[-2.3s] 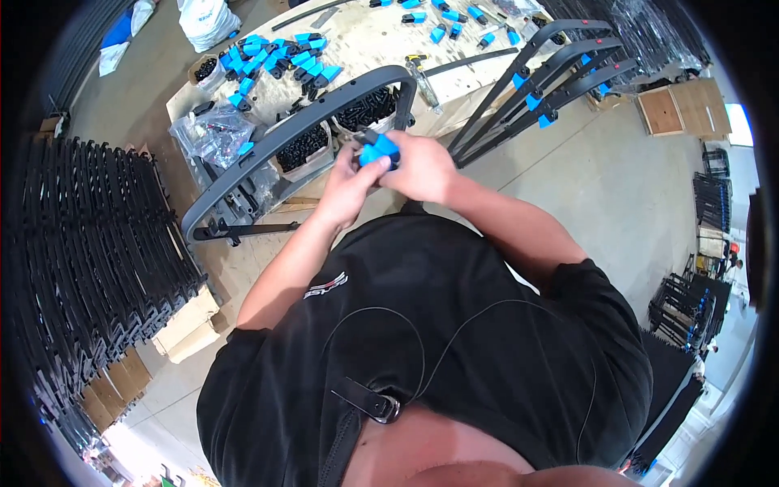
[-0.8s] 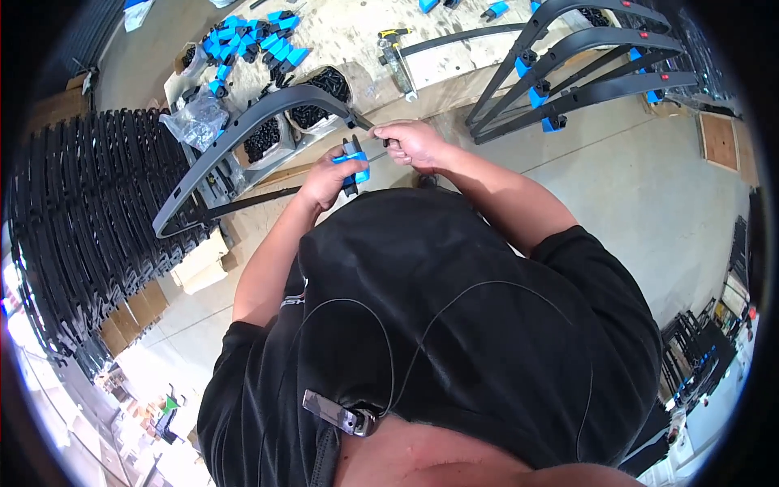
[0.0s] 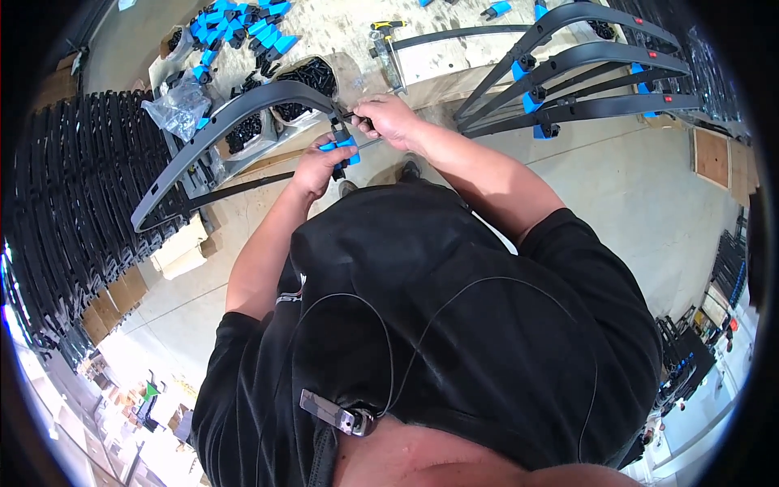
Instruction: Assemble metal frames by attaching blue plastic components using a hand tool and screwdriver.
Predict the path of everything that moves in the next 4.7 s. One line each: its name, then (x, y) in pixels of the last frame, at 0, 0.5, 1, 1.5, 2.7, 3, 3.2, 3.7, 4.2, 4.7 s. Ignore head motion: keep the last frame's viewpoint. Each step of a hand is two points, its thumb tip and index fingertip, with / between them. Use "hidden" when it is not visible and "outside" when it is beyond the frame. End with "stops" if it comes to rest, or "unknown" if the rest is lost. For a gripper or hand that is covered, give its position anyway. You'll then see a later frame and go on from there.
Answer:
blue and black plastic component: (348, 146) (347, 137) (346, 134) (340, 123) stops
blue and black plastic component: (331, 152) (328, 143) (327, 142) (328, 158) (317, 160) (318, 156) (320, 157) (306, 137) (321, 144) (322, 145)
left hand: (354, 149)/(350, 139) (352, 138)/(347, 131) (349, 138)/(344, 132) (347, 156)/(339, 144) (340, 153)/(335, 145) (336, 147)/(329, 138) (338, 147)/(332, 139) (324, 127)/(327, 137) (323, 117)/(329, 120) (325, 118)/(331, 121)
right hand: (356, 110)/(349, 113) (354, 108)/(347, 110) (344, 111)/(351, 121) (358, 96)/(338, 132) (340, 140)/(342, 147) (333, 137)/(337, 144) (334, 139)/(340, 145) (343, 121)/(359, 113) (344, 123)/(353, 115) (343, 123)/(351, 115)

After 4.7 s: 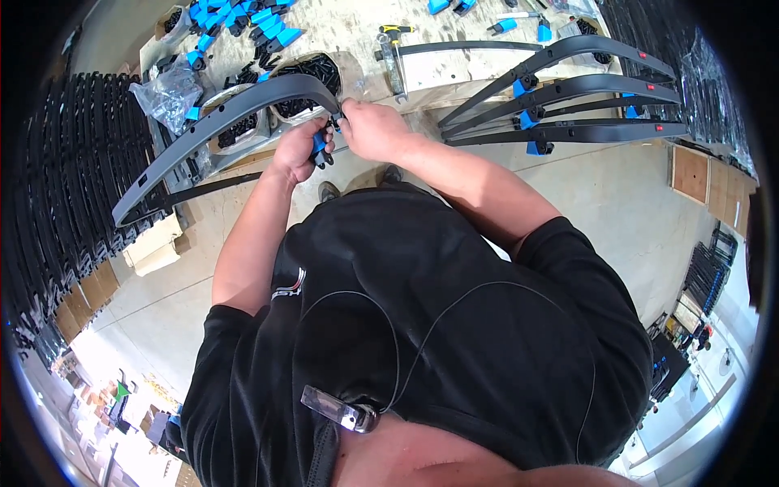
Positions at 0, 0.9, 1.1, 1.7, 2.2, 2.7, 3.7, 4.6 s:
blue and black plastic component: (319, 146) (319, 155) (319, 150) (316, 160) (291, 174) (255, 195) (149, 267) (172, 229)
small black bolt: hidden hidden hidden hidden hidden hidden (179, 237) (174, 208)
left hand: (325, 118)/(330, 122) (319, 117)/(328, 130) (322, 125)/(326, 121) (322, 117)/(330, 131) (324, 119)/(327, 123) (299, 176)/(292, 152) (183, 243)/(180, 232) (169, 210)/(175, 206)
right hand: (345, 125)/(352, 117) (345, 125)/(353, 118) (345, 125)/(353, 118) (344, 124)/(351, 117) (343, 123)/(352, 117) (298, 136)/(298, 170) (178, 207)/(170, 225) (190, 224)/(199, 205)

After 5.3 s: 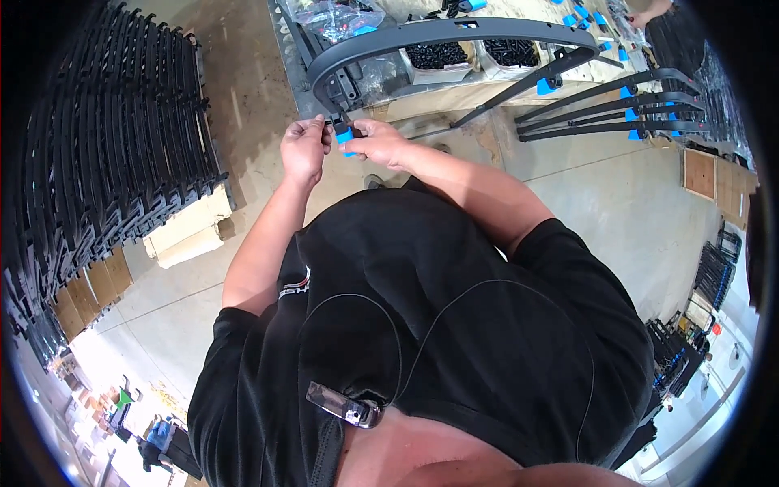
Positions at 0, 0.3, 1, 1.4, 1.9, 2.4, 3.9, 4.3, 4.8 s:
left hand: (321, 118)/(324, 124) (321, 124)/(327, 130) (331, 143)/(320, 130) (361, 148)/(359, 137) (360, 142)/(354, 135) (339, 126)/(328, 133) stops
right hand: (341, 150)/(341, 136) (342, 148)/(340, 137) (361, 120)/(358, 128) (366, 118)/(356, 128) (365, 128)/(360, 136) (350, 119)/(348, 115) (346, 108)/(346, 122) stops

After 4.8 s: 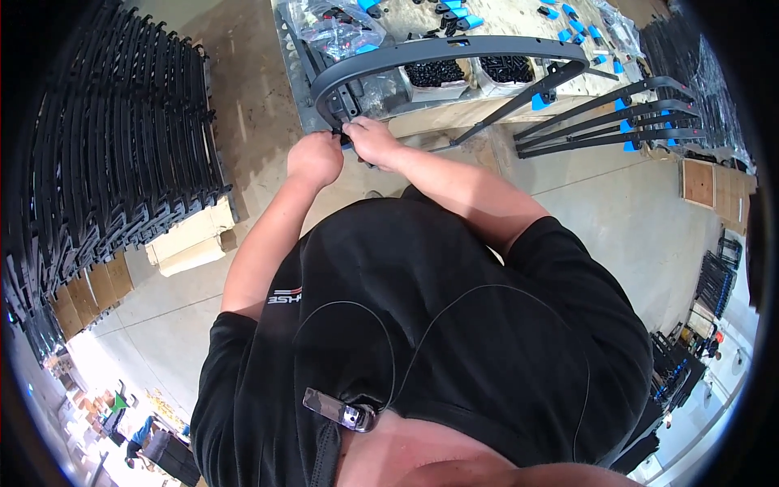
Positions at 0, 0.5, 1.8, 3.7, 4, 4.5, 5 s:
yellow and black T-handle screwdriver: hidden hidden (557, 127) (293, 167) (300, 162) (312, 141) (314, 143)
silver ratchet wrench: hidden hidden (558, 144) (398, 137) (390, 132) (358, 142) (358, 143)
left hand: (336, 139)/(330, 147) (335, 140)/(326, 146) (367, 209)/(358, 206) (295, 158)/(292, 160) (299, 153)/(299, 159) (312, 134)/(311, 141) (312, 135)/(312, 143)
right hand: (347, 123)/(347, 133) (352, 122)/(360, 146) (549, 143)/(551, 152) (400, 146)/(399, 147) (391, 139)/(390, 130) (357, 153)/(364, 136) (359, 153)/(366, 135)

